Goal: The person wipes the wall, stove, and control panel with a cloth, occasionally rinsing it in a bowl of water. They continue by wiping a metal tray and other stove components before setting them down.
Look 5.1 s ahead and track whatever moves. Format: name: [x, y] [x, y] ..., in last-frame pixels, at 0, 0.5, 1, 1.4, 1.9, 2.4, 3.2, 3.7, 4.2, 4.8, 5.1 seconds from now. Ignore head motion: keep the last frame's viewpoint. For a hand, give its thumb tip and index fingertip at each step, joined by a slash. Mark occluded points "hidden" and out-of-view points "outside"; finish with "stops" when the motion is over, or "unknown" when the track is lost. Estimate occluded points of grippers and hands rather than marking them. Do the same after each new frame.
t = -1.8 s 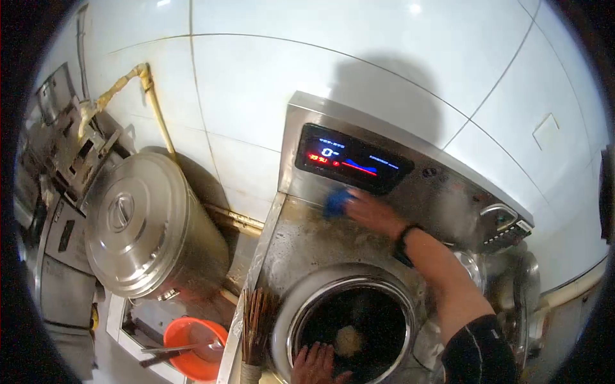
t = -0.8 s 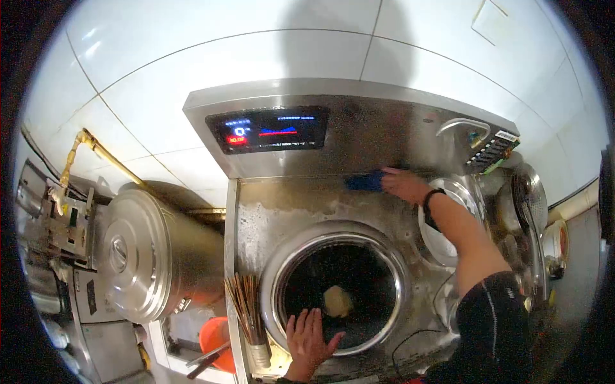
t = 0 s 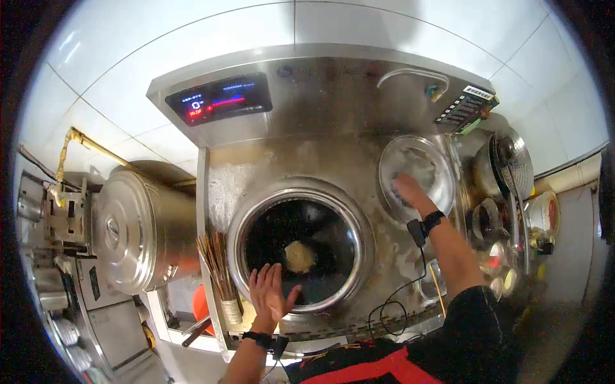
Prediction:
blue cleaning cloth: [397, 191] [350, 221] [268, 222] [246, 245] [359, 231] [317, 309] [252, 319] [376, 299] [426, 230] [406, 189] [388, 185]
left hand: [297, 286]/[278, 265] [296, 287]/[275, 266] [293, 288]/[271, 268] [289, 291]/[273, 277] [291, 291]/[274, 277] [291, 294]/[282, 279] [240, 306]/[225, 294] [276, 336]/[270, 325] [297, 370]/[296, 367] [239, 306]/[218, 290] [231, 298]/[208, 277]
right hand: [395, 190]/[396, 185] [362, 205]/[365, 198] [236, 195]/[246, 188] [228, 230]/[232, 224] [377, 221]/[378, 217] [326, 302]/[350, 297] [259, 312]/[257, 297] [386, 290]/[384, 272] [438, 216]/[437, 205] [405, 196]/[404, 195] [386, 167]/[389, 166]

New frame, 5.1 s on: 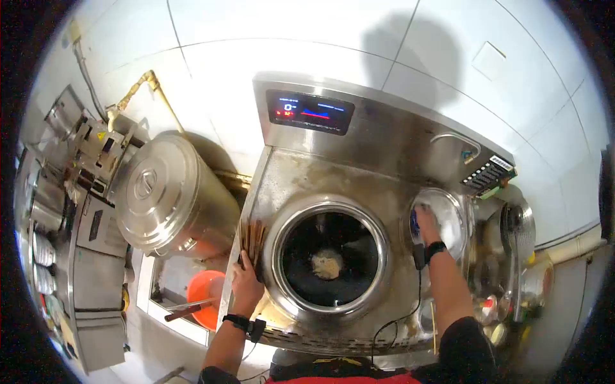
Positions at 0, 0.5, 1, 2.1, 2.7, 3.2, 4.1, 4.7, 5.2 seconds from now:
blue cleaning cloth: [415, 223] [354, 184] [357, 179] [280, 193] [256, 297] [251, 290] [263, 310] [287, 198] [383, 203]
bamboo wok brush: [251, 251] [295, 245] [410, 282] [372, 244] [375, 248] [372, 251] [367, 270] [374, 273] [406, 284]
left hand: [254, 281]/[241, 255] [299, 278]/[287, 242] [351, 194]/[356, 186] [276, 211]/[286, 187] [261, 317]/[268, 298] [233, 263]/[236, 265] [296, 305]/[276, 289] [339, 198]/[328, 193] [392, 237]/[395, 232]
right hand: [416, 209]/[418, 209] [355, 227]/[360, 210] [399, 300]/[415, 285] [366, 261]/[388, 242] [367, 261]/[388, 244] [366, 269]/[387, 249] [358, 286]/[380, 267] [365, 286]/[387, 274] [391, 293]/[402, 287]

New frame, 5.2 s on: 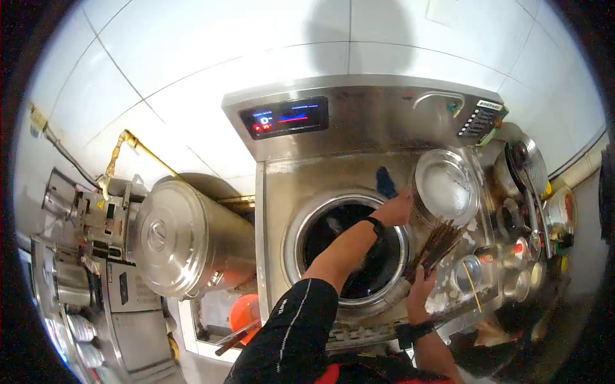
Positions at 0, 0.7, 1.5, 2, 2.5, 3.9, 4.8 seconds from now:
blue cleaning cloth: [385, 182] [349, 182] [312, 168] [290, 186] [277, 292] hidden [388, 331]
bamboo wok brush: [431, 253] [420, 254] [412, 249] [408, 247] [406, 255] [342, 296] [298, 306]
left hand: [405, 211]/[407, 206] [325, 191]/[322, 189] [310, 185]/[303, 168] [285, 223]/[285, 206] [289, 320]/[286, 305] [365, 341]/[369, 332] [348, 337]/[351, 324]
right hand: [420, 267]/[429, 258] [412, 270]/[420, 261] [404, 268]/[417, 255] [402, 265]/[411, 252] [400, 266]/[408, 252] [339, 316]/[345, 286] [469, 362]/[469, 355]

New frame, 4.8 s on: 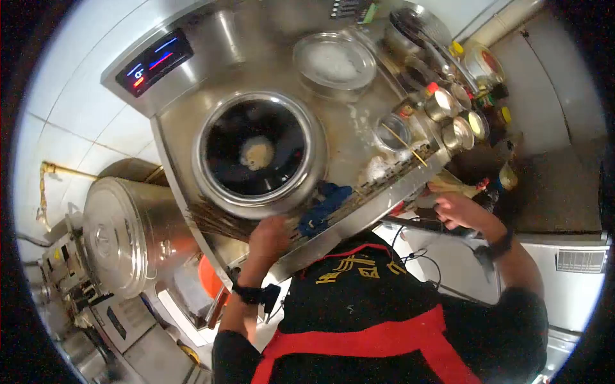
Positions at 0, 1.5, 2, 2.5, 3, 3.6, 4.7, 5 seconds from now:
blue cleaning cloth: [324, 208] [335, 67] [347, 71] hidden hidden [346, 124] [368, 155] [358, 149]
left hand: [286, 231]/[281, 216] [320, 133]/[314, 130] [315, 95]/[315, 96] [344, 90]/[344, 96] [346, 107]/[347, 111] [335, 124]/[331, 127] [368, 149]/[383, 132] [350, 145]/[347, 141]
right hand: [438, 214]/[434, 208] [331, 81]/[335, 81] [345, 60]/[347, 69] [348, 85]/[343, 87] [342, 98]/[338, 97] [343, 120]/[338, 117] [370, 157]/[365, 156] [350, 159]/[347, 155]

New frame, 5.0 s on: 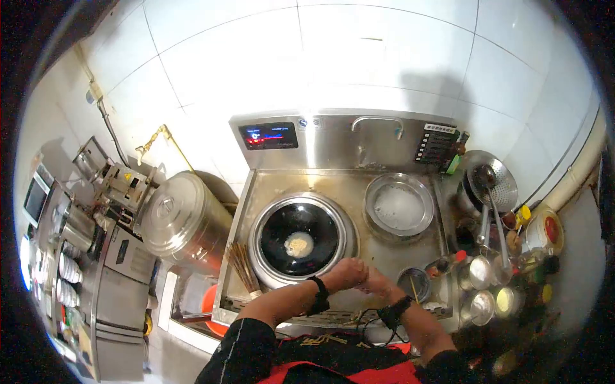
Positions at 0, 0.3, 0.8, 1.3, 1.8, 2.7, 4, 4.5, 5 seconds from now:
blue cleaning cloth: [360, 282] [363, 276] [353, 278] [206, 292] [215, 316] [226, 225] [243, 194] [244, 197] [229, 291]
bamboo wok brush: [244, 270] [244, 270] [244, 270] [244, 270] [248, 275] [247, 270] [251, 214] stops
left hand: [359, 277]/[359, 272] [356, 279]/[358, 274] [349, 268]/[353, 271] [192, 290]/[196, 292] [212, 313]/[213, 312] [230, 227]/[227, 218] [252, 187]/[249, 185] [249, 203]/[248, 197] [228, 302]/[237, 297]
right hand: [351, 287]/[352, 282] [360, 284]/[361, 267] [368, 276]/[372, 269] [230, 272]/[233, 257] [246, 302]/[251, 291] [240, 298]/[244, 274] [243, 125]/[244, 113] [243, 121]/[244, 114] [246, 120]/[250, 111]

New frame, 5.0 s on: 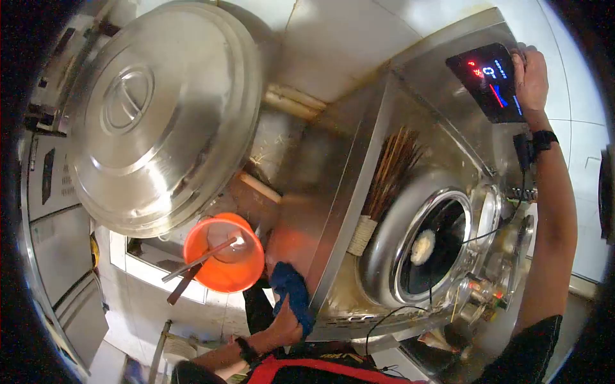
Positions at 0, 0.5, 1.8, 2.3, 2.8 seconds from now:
blue cleaning cloth: [291, 293] [364, 85] [307, 162] [286, 197] [270, 225]
left hand: [306, 322]/[314, 307] [378, 98]/[376, 93] [306, 168]/[306, 161] unknown

